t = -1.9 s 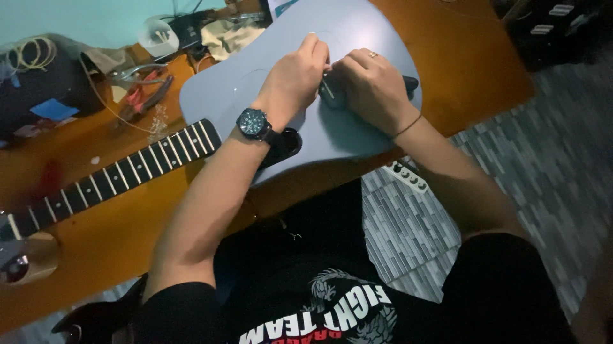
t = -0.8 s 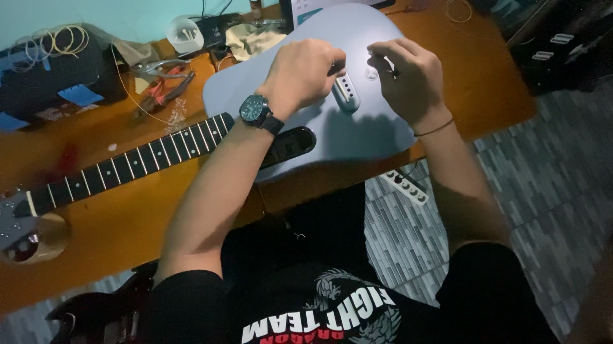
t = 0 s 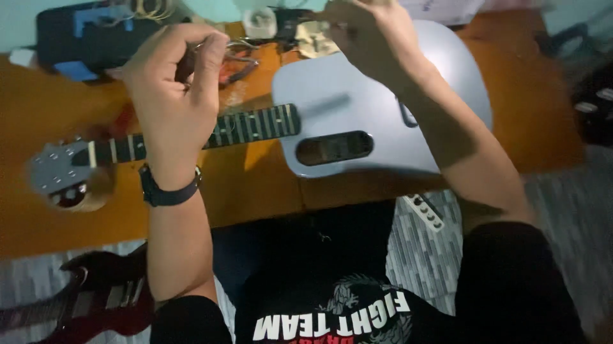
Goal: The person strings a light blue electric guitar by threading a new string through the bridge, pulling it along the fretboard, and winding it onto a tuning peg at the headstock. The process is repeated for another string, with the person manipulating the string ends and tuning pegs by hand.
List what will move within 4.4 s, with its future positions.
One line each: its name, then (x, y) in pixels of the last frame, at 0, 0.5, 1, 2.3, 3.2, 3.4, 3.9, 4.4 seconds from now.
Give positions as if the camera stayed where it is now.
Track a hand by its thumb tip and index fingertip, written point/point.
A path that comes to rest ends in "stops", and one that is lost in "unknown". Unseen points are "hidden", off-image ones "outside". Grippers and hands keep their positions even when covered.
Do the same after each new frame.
bronze guitar string: (239, 42) (163, 84) (170, 109) (280, 217) (264, 227) (269, 237) (274, 236) (272, 255)
black-handled pliers: (321, 19) (257, 7) hidden (252, 104) stops
left hand: (219, 42)/(226, 45) (145, 87)/(157, 92) (153, 112)/(163, 114) (207, 211)/(187, 169) (231, 229)/(248, 234) (241, 227)/(257, 226) (272, 250)/(276, 242) (287, 276)/(272, 246)
right hand: (342, 26)/(336, 28) (251, 16)/(259, 11) (263, 79)/(266, 83) (280, 201)/(282, 207) (351, 174)/(332, 172) (369, 225)/(384, 168) (278, 252)/(280, 217) (292, 255)/(278, 239)

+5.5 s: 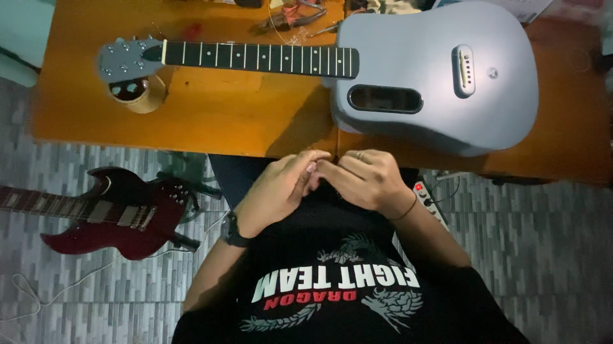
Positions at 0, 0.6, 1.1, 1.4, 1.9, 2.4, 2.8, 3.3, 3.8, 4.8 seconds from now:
bronze guitar string: (315, 166) (306, 156) (322, 163) (333, 154) (312, 146) (312, 150) (320, 149) (328, 153) (315, 158) (335, 173)
left hand: (315, 168)/(328, 151) (300, 161)/(324, 146) (317, 170)/(327, 145) (320, 164)/(338, 156) (307, 136)/(319, 135) (305, 132)/(324, 126) (304, 141)/(322, 135) (324, 163)/(348, 150) (293, 171)/(301, 180) (335, 179)/(339, 186)
right hand: (332, 171)/(313, 166) (333, 157)/(322, 140) (330, 179)/(331, 175) (344, 142)/(342, 137) (322, 177)/(327, 161) (311, 166)/(313, 162) (331, 136)/(324, 145) (339, 124)/(340, 113) (342, 141)/(342, 156) (334, 186)/(331, 163)

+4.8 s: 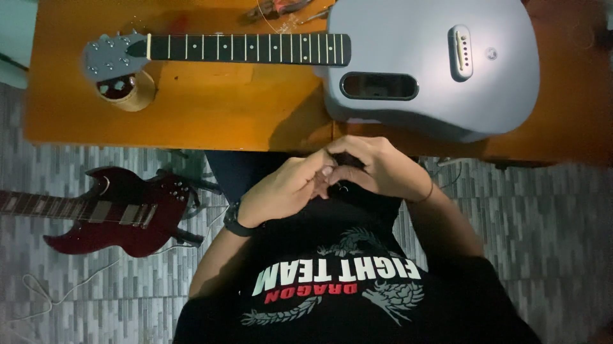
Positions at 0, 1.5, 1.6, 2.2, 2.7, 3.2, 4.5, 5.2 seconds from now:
bronze guitar string: (328, 164) (321, 132) (320, 133) (322, 140) (324, 142) (321, 152) (318, 139) (311, 137)
left hand: (328, 171)/(332, 178) (312, 142)/(308, 139) (309, 135)/(308, 132) (308, 137)/(311, 129) (304, 126)/(305, 138) (311, 132)/(309, 139) (317, 144)/(311, 129) (302, 130)/(300, 112)
right hand: (328, 178)/(323, 154) (333, 127)/(330, 145) (346, 116)/(320, 134) (354, 127)/(320, 117) (342, 126)/(321, 120) (335, 142)/(330, 143) (334, 123)/(330, 132) (319, 136)/(321, 139)

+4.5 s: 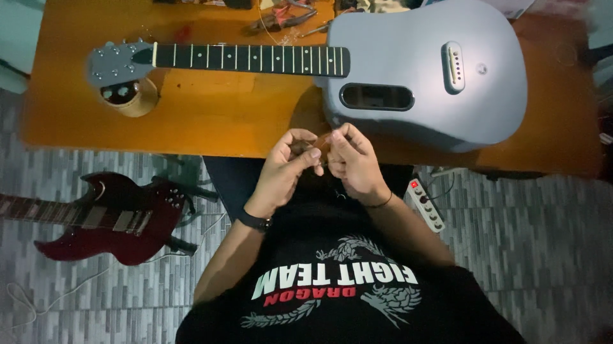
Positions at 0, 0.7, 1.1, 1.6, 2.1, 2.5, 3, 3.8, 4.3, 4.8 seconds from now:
left hand: (321, 152)/(315, 138) (307, 138)/(305, 120) (318, 147)/(320, 135) (315, 144)/(313, 145) (311, 143)/(305, 138) (312, 147)/(318, 139) (300, 139)/(303, 146) (318, 147)/(314, 155) (315, 143)/(318, 126) (310, 140)/(308, 146)
right hand: (336, 132)/(332, 141) (322, 145)/(323, 147) (330, 134)/(324, 132) (328, 138)/(322, 141) (321, 146)/(320, 153) (331, 141)/(328, 150) (327, 143)/(326, 150) (315, 140)/(314, 138) (318, 145)/(320, 137) (320, 138)/(317, 140)

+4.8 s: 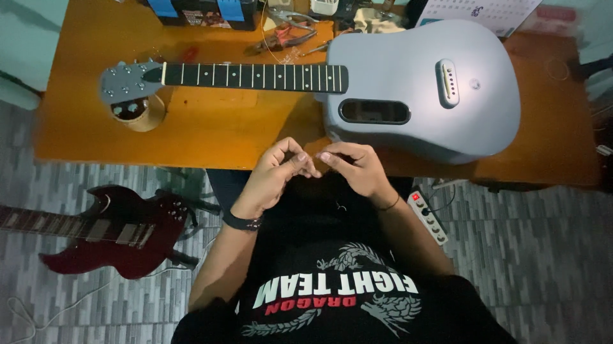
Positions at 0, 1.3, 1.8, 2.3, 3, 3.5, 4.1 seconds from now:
bronze guitar string: (314, 161) (313, 148) (313, 150) (315, 155) (315, 157) (313, 164) (309, 148)
left hand: (308, 153)/(306, 159) (297, 144)/(301, 145) (297, 142)/(302, 146) (297, 143)/(300, 146) (316, 150)/(320, 156) (301, 142)/(304, 141) (296, 138)/(299, 142)
right hand: (317, 151)/(315, 153) (326, 153)/(318, 145) (328, 145)/(325, 139) (311, 168)/(314, 155) (320, 147)/(323, 143) (306, 169)/(309, 164) (322, 163)/(310, 154)

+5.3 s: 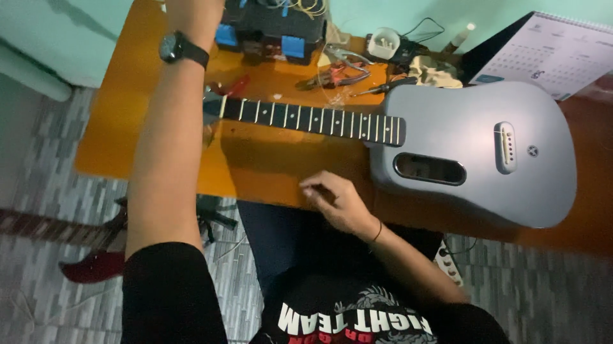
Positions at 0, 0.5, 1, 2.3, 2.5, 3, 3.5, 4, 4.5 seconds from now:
short curled piece of guitar string: hidden hidden hidden (234, 85) (230, 81) (221, 78) (207, 74) (222, 80) (203, 78)
right hand: (307, 191)/(303, 184) (315, 196)/(311, 194) (326, 211)/(319, 207) (252, 81)/(217, 84) (228, 73)/(213, 69) (220, 79)/(209, 80) (196, 74)/(183, 74) (238, 82)/(225, 92) (198, 67)/(190, 67)

